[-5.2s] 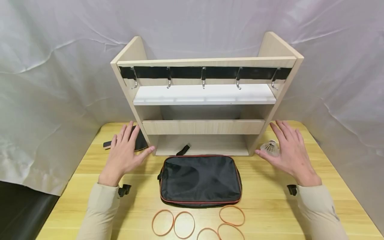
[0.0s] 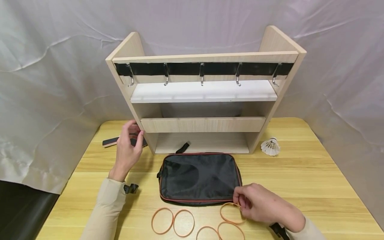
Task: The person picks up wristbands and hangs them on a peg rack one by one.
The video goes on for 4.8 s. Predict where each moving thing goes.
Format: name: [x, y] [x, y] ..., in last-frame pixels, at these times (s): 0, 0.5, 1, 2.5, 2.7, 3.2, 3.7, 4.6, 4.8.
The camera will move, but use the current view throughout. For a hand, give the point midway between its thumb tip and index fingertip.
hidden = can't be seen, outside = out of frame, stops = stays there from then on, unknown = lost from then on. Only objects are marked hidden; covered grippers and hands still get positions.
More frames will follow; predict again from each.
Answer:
orange silicone wristband: [233, 213] [233, 212] [233, 211] [244, 150] [247, 143] [255, 125] [267, 103] [280, 91] [279, 93]
right hand: [240, 206] [238, 203] [238, 202] [258, 149] [262, 143] [272, 126] [285, 104] [294, 99] [292, 103]

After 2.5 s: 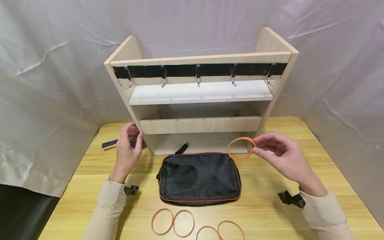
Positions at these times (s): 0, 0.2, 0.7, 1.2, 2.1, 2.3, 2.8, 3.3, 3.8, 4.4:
orange silicone wristband: [241, 149] [244, 142] [252, 124] [262, 103] [275, 90] [274, 93] [269, 98] [264, 95] stops
right hand: [256, 148] [259, 142] [268, 125] [280, 103] [289, 98] [287, 102] [277, 110] [273, 113] [268, 126] [263, 144]

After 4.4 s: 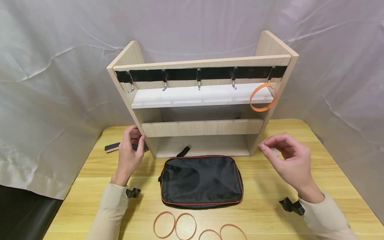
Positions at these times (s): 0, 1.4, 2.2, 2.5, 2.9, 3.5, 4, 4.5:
right hand: [265, 147] [242, 186] [234, 205] [231, 211] [231, 214] [231, 219] [232, 227] [233, 227]

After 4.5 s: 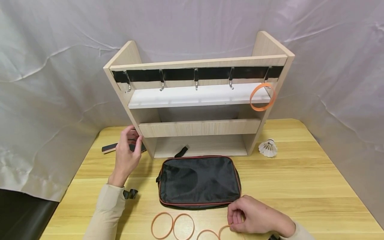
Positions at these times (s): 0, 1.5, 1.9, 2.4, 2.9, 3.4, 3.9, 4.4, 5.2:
orange silicone wristband: [231, 235] [220, 216] [217, 206] [213, 197] [214, 188] [214, 175] [214, 161] [214, 148] [227, 120]
right hand: [231, 227] [228, 209] [225, 201] [222, 193] [224, 184] [227, 173] [227, 163] [228, 152] [240, 122]

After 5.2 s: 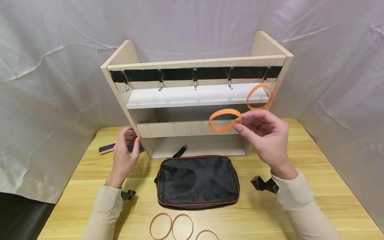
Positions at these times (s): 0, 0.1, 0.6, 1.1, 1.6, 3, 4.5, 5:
orange silicone wristband: [226, 120] [227, 115] [235, 99] [238, 96] [235, 98] [228, 96] stops
right hand: [239, 122] [241, 118] [249, 104] [251, 102] [246, 108] [239, 119] [230, 143] [231, 150]

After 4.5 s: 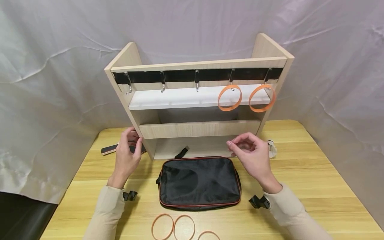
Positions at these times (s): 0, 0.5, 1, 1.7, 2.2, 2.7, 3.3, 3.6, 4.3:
right hand: [232, 144] [232, 151] [228, 161] [222, 172] [215, 182] [210, 193] [207, 205] [206, 211] [207, 218]

